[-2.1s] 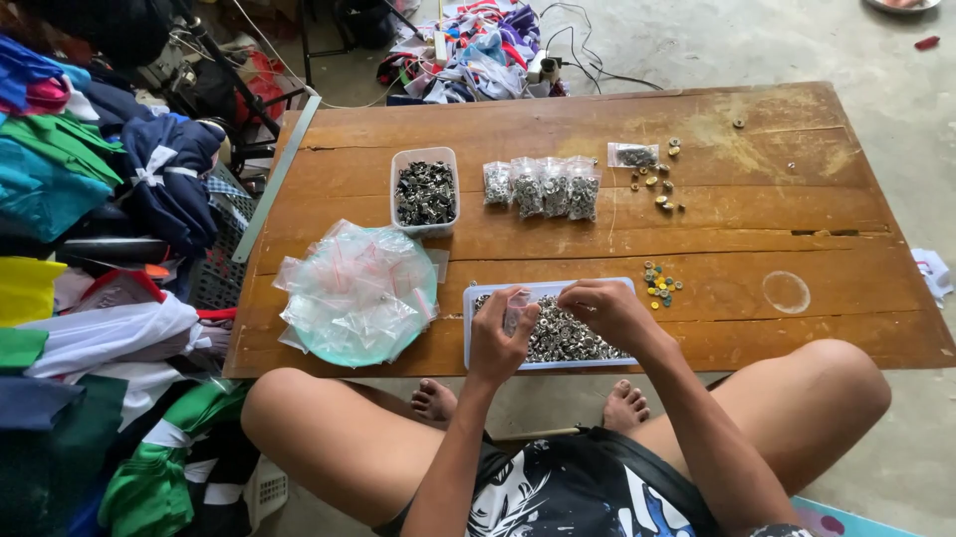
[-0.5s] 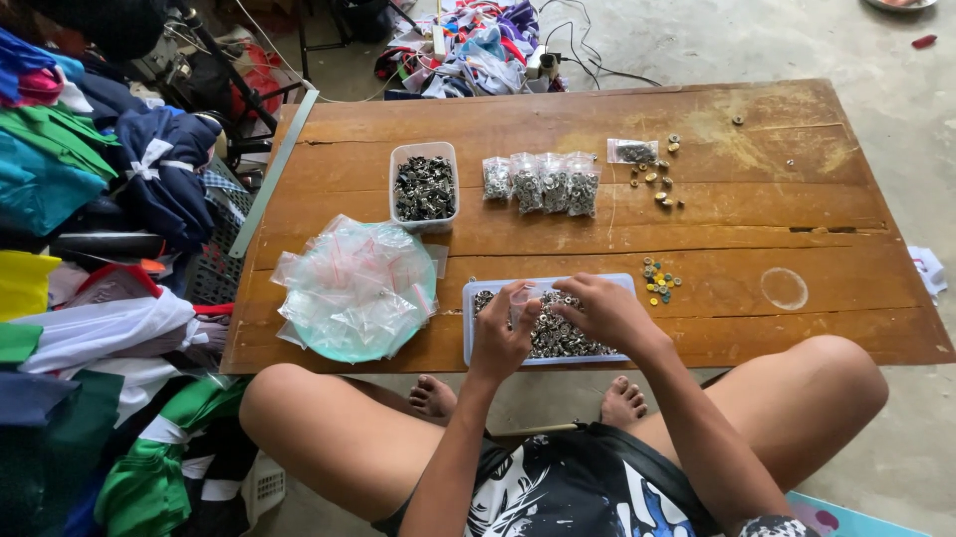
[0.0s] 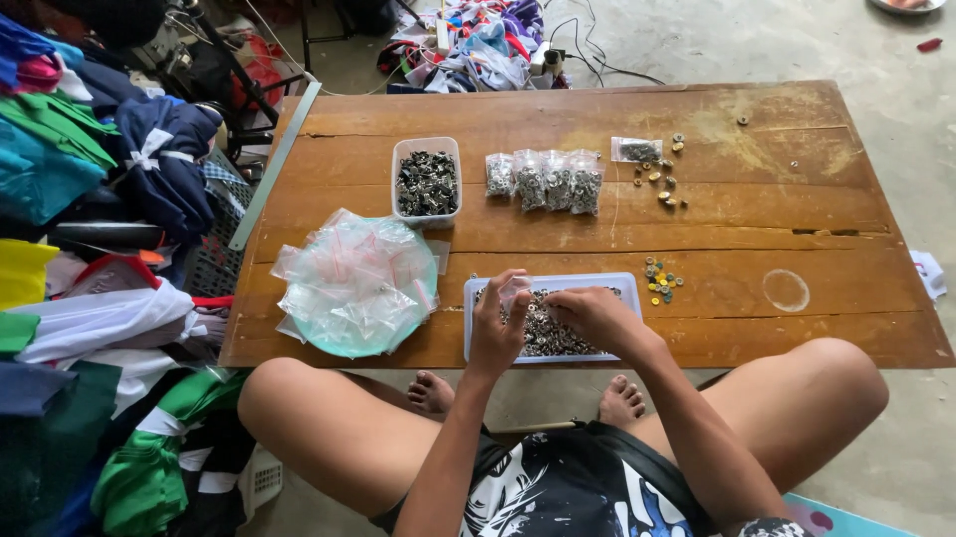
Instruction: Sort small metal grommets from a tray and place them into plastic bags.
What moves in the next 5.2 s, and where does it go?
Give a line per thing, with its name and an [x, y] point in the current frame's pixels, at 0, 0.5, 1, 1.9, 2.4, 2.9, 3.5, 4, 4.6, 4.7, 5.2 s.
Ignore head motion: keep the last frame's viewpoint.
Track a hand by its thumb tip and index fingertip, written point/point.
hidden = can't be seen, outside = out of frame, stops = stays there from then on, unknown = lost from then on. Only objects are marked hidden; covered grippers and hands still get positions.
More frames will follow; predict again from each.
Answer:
small clear zip bag: [512, 297] [521, 299] [523, 304] [522, 302] [524, 302] [527, 305] [535, 311] [513, 298] stops
left hand: [526, 296]/[524, 272] [543, 302]/[531, 276] [548, 304]/[538, 279] [546, 302]/[538, 276] [548, 300]/[540, 274] [551, 304]/[543, 278] [557, 312]/[553, 284] [528, 299]/[528, 276] [534, 297]/[532, 277] stops
right hand: [553, 313]/[547, 310] [563, 312]/[558, 307] [567, 292]/[557, 292] [563, 305]/[566, 302] [569, 304]/[560, 295] [563, 296]/[554, 285] [552, 299]/[545, 289] [565, 301]/[560, 295] [558, 311]/[552, 306] [561, 306]/[556, 299] [564, 309]/[553, 296]

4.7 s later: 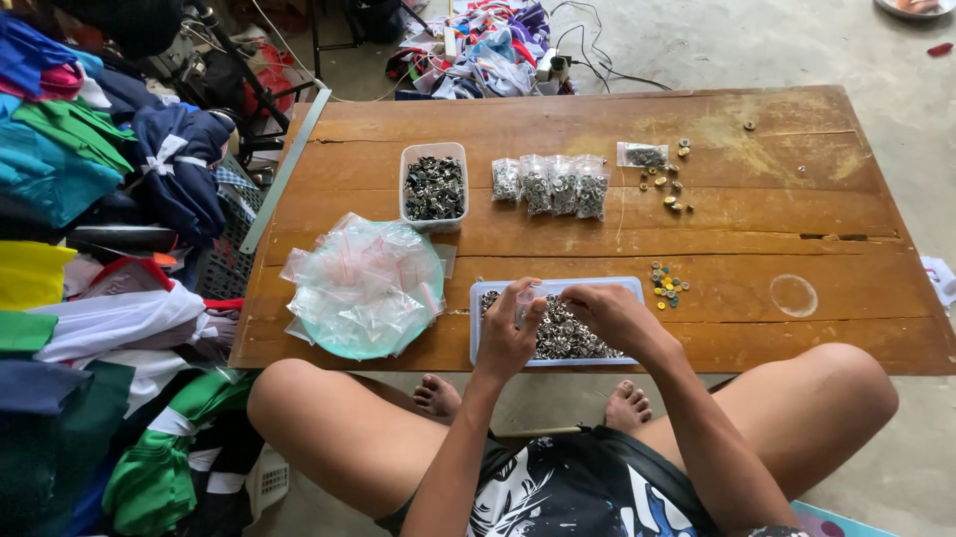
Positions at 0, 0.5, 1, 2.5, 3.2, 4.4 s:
right hand: [568, 311]/[563, 304] [571, 314]/[560, 301] [572, 319]/[569, 313] [563, 305]/[553, 307] [565, 309]/[557, 302] [567, 292]/[565, 283]

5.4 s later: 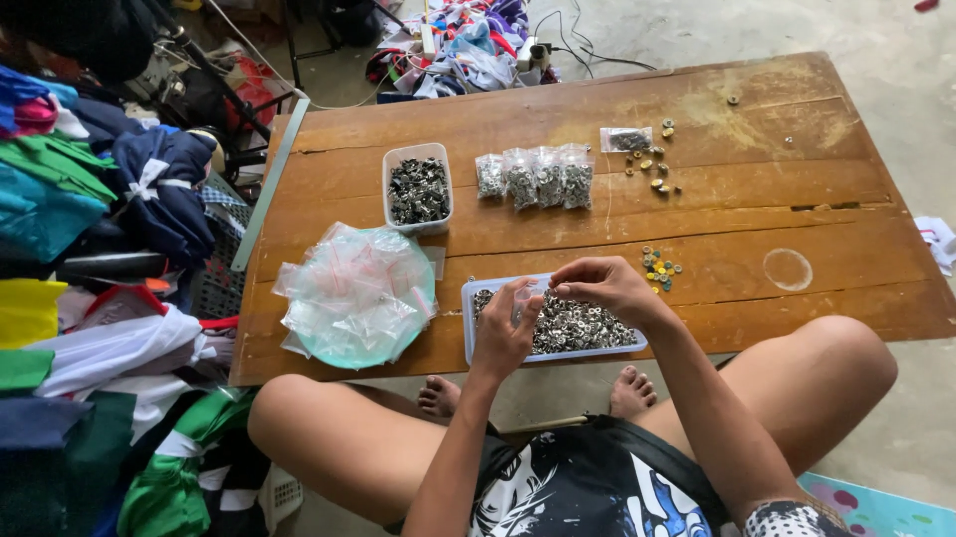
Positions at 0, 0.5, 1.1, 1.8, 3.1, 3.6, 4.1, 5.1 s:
small clear zip bag: [523, 301] [523, 304] [517, 301] [517, 296] [531, 296] [533, 297] [532, 301] [539, 286]
left hand: [539, 298]/[537, 282] [541, 300]/[540, 284] [533, 292]/[534, 283] [533, 287]/[535, 280] [551, 292]/[539, 274] [550, 290]/[543, 278] [553, 294]/[544, 275] [556, 321]/[549, 282]
right hand: [555, 292]/[553, 275] [559, 287]/[558, 274] [560, 289]/[559, 275] [587, 260]/[577, 264] [542, 280]/[535, 271] [549, 278]/[538, 281] [548, 300]/[538, 290] [557, 276]/[553, 268]

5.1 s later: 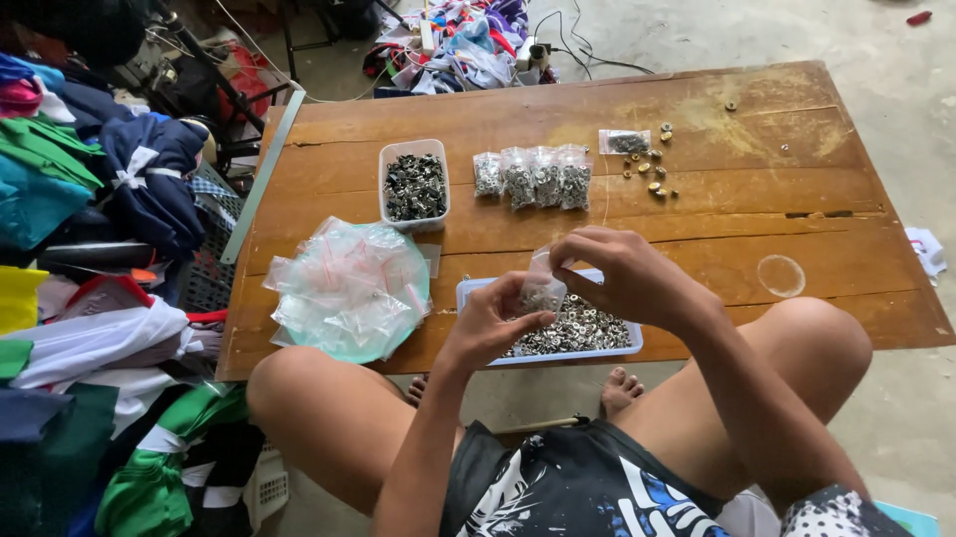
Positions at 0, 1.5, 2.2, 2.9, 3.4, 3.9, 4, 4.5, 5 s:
small clear zip bag: [541, 288] [509, 290] [517, 301] [522, 301] [522, 301] [530, 304] [532, 306] [537, 311] [515, 300]
left hand: [557, 323]/[550, 284] [524, 283]/[525, 276] [531, 294]/[532, 281] [537, 294]/[538, 282] [542, 296]/[536, 283] [548, 306]/[541, 291] [551, 309]/[544, 291] [549, 312]/[548, 295] [533, 288]/[528, 281]
right hand: [559, 278]/[556, 270] [550, 333]/[555, 302] [558, 306]/[556, 311] [562, 320]/[561, 325] [568, 305]/[568, 311] [558, 282]/[553, 277] [551, 287]/[547, 281] [544, 292]/[544, 290] [550, 335]/[544, 309]

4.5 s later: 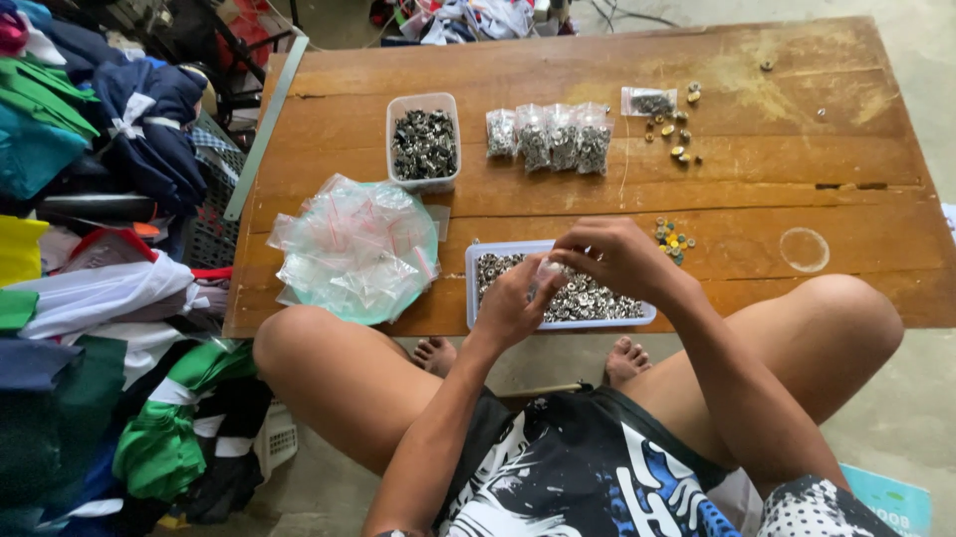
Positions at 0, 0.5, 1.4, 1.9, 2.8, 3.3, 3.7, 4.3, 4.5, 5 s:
small clear zip bag: [545, 277] [524, 265] [529, 267] [531, 267] [542, 271] [545, 277] [543, 272] stops
left hand: [559, 279]/[558, 262] [543, 253]/[537, 246] [548, 262]/[539, 251] [548, 262]/[540, 254] [557, 271]/[549, 259] [563, 282]/[555, 261] [553, 272]/[549, 270] [551, 269]/[541, 266] stops
right hand: [555, 258]/[554, 256] [557, 303]/[552, 276] [570, 277]/[568, 279] [572, 286]/[570, 283] [570, 253]/[561, 247] [555, 265]/[559, 254] [564, 237]/[571, 249] [561, 284]/[558, 282] [561, 276]/[563, 269] [569, 276]/[568, 273]

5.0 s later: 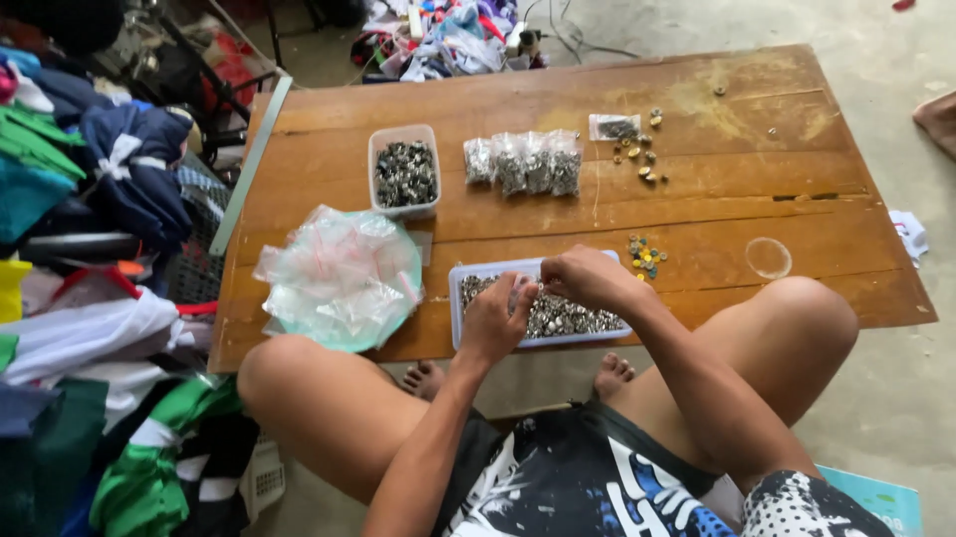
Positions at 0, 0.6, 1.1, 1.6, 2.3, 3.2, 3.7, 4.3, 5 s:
left hand: [538, 287]/[525, 287] [538, 286]/[526, 291] [535, 283]/[525, 288] [526, 281]/[519, 286] [526, 273]/[514, 281] [525, 277]/[515, 275] [520, 273]/[514, 270] [530, 285]/[522, 278] [535, 290]/[528, 286]
right hand: [553, 291]/[552, 289] [533, 316]/[532, 304] [543, 293]/[544, 290] [534, 298]/[539, 296] [529, 307]/[530, 302] [533, 282]/[530, 281] [549, 295]/[548, 298] [523, 269]/[524, 269] [527, 287]/[525, 271]

